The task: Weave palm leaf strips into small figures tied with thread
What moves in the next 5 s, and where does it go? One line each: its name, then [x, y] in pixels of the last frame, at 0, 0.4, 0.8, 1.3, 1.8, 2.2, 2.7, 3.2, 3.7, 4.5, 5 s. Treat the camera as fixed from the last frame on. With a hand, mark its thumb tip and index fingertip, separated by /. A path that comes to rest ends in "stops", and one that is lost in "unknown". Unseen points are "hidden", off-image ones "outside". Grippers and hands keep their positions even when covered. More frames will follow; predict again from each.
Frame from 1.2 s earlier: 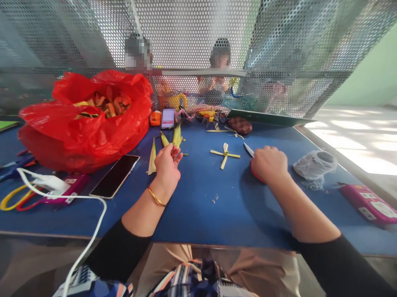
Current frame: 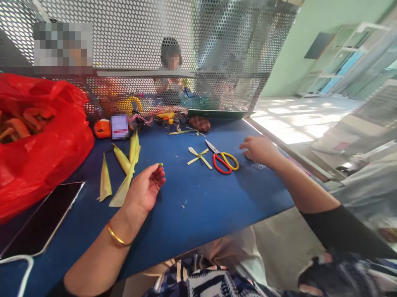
red and yellow handled scissors: [220, 157] [220, 157] [220, 157] [220, 157] [220, 157] [218, 156] [261, 183] [238, 173] [243, 170] [249, 175] [249, 175]
spool of white thread: [258, 149] [258, 149] [258, 149] [258, 149] [241, 137] [245, 137] stops
small folded green leaf piece: [161, 165] [164, 167] [192, 178] [217, 180] [207, 173] [198, 163] [198, 166] [199, 167] [202, 169] [198, 163] [200, 163]
length of white thread: hidden hidden hidden [224, 171] [214, 190] [207, 160] [214, 161] [213, 161] [207, 184] [213, 175] [207, 175]
left hand: [157, 168]/[158, 166] [162, 168]/[163, 168] [190, 177]/[189, 175] [215, 179]/[218, 178] [205, 173]/[206, 174] [195, 165]/[197, 165] [195, 167]/[196, 168] [197, 167]/[198, 167] [199, 170]/[201, 171] [197, 164]/[194, 164] [200, 164]/[200, 165]
right hand: [240, 150]/[237, 152] [247, 160]/[241, 161] [232, 182]/[226, 182] [217, 207]/[215, 201] [237, 138]/[242, 129] [225, 167]/[225, 161] [252, 190]/[250, 189] [228, 163]/[230, 176] [244, 175]/[246, 172] [228, 161]/[223, 160] [198, 166]/[202, 168]

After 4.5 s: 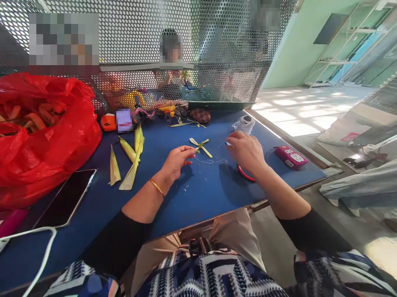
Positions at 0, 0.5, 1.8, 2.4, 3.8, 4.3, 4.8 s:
cross-shaped woven palm leaf figure: [201, 146] [201, 146] [183, 137] [186, 144] [187, 149] [186, 147] [188, 150]
length of white thread: [212, 162] [206, 161] hidden [204, 161] [202, 161] [207, 162] [199, 162]
left hand: [197, 151]/[194, 151] [200, 151]/[199, 152] [181, 142]/[180, 141] [189, 144]/[189, 145] [191, 147]/[193, 150] [189, 145]/[189, 149] [192, 154]/[192, 156]
right hand: [226, 148]/[222, 148] [197, 151]/[201, 154] [186, 134]/[191, 138] [186, 142]/[191, 145] [187, 149]/[192, 150] [191, 146]/[189, 146] [187, 150]/[191, 152]

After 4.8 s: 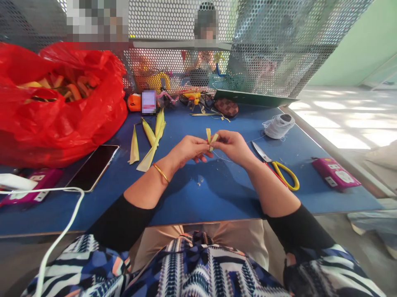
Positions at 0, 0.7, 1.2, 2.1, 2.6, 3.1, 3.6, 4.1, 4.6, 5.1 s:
length of white thread: [221, 158] [222, 156] [222, 157] hidden hidden [220, 155] [219, 156] [219, 156] [223, 159] [227, 153]
left hand: [214, 148]/[214, 151] [214, 147]/[210, 150] [212, 129]/[209, 136] [216, 141]/[211, 141] [217, 140]/[209, 139] [214, 143]/[207, 141] [212, 145]/[211, 146] [212, 148]/[209, 148] [206, 141]/[208, 142] [212, 145]/[214, 145]
right hand: [209, 143]/[214, 146] [210, 142]/[214, 138] [214, 137]/[219, 135] [214, 137]/[215, 130] [214, 137]/[220, 135] [212, 142]/[211, 141] [214, 142]/[212, 147] [212, 142]/[212, 147] [234, 153]/[233, 153] [237, 153]/[239, 155]

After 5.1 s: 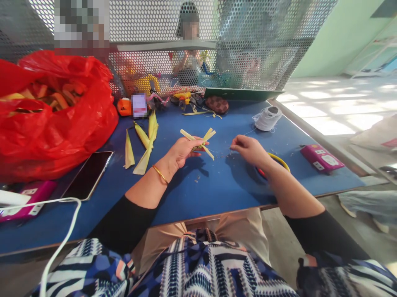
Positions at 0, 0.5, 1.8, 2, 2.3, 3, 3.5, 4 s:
cross-shaped woven palm leaf figure: [202, 143] [201, 140] [202, 147] [207, 149] [197, 133] [205, 149] [195, 135] [194, 136]
length of white thread: [221, 148] [210, 141] [206, 142] [211, 144] [209, 143] [207, 142] hidden hidden
left hand: [205, 142]/[207, 142] [202, 138]/[207, 137] [207, 147]/[207, 148] [213, 150]/[212, 150] [200, 135]/[200, 135] [210, 151]/[208, 148] [202, 135]/[198, 134] [198, 139]/[198, 136]
right hand: [230, 148]/[232, 149] [207, 130]/[214, 130] [207, 138]/[207, 143] [208, 142]/[212, 145] [203, 139]/[204, 145] [206, 138]/[210, 141] [200, 140]/[207, 146] [196, 148]/[200, 153]

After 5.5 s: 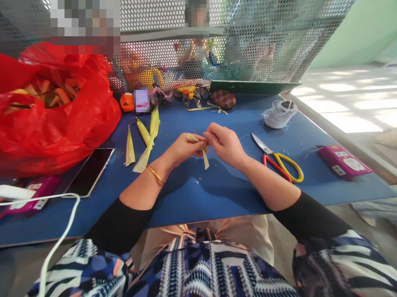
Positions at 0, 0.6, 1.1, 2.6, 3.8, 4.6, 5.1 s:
cross-shaped woven palm leaf figure: [202, 145] [205, 143] [210, 145] [206, 142] [198, 132] [204, 138] [201, 145]
left hand: [213, 147]/[207, 149] [213, 148]/[206, 142] [217, 149]/[212, 142] [213, 149]/[203, 137] [201, 135]/[198, 131] [212, 143]/[208, 137] [204, 152]/[203, 146]
right hand: [204, 136]/[210, 142] [207, 127]/[212, 138] [205, 134]/[212, 141] [207, 138]/[214, 143] [206, 132]/[206, 140] [206, 141]/[212, 146] [207, 141]/[209, 146]

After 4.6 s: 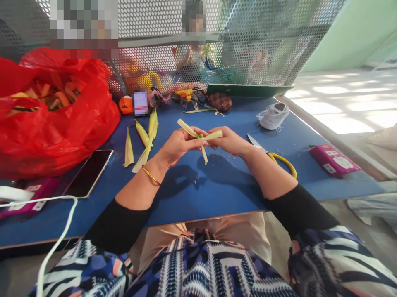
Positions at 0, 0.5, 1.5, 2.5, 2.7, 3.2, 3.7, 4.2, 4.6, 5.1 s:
cross-shaped woven palm leaf figure: [201, 138] [198, 145] [195, 137] [193, 134] [191, 132] [196, 135] [193, 142] [199, 148] [195, 142] [196, 139]
left hand: [209, 143]/[205, 137] [201, 152]/[200, 147] [198, 137]/[199, 134] [194, 136]/[198, 131] [192, 133]/[194, 130] [197, 137]/[199, 134] [201, 145]/[198, 143] [206, 153]/[205, 150] [200, 142]/[198, 140] [198, 137]/[199, 137]
right hand: [203, 142]/[209, 146] [204, 142]/[206, 146] [197, 137]/[203, 144] [199, 137]/[202, 141] [203, 131]/[204, 136] [197, 140]/[200, 142] [204, 140]/[203, 145] [208, 137]/[208, 140] [262, 156]/[260, 155] [273, 166]/[271, 155]

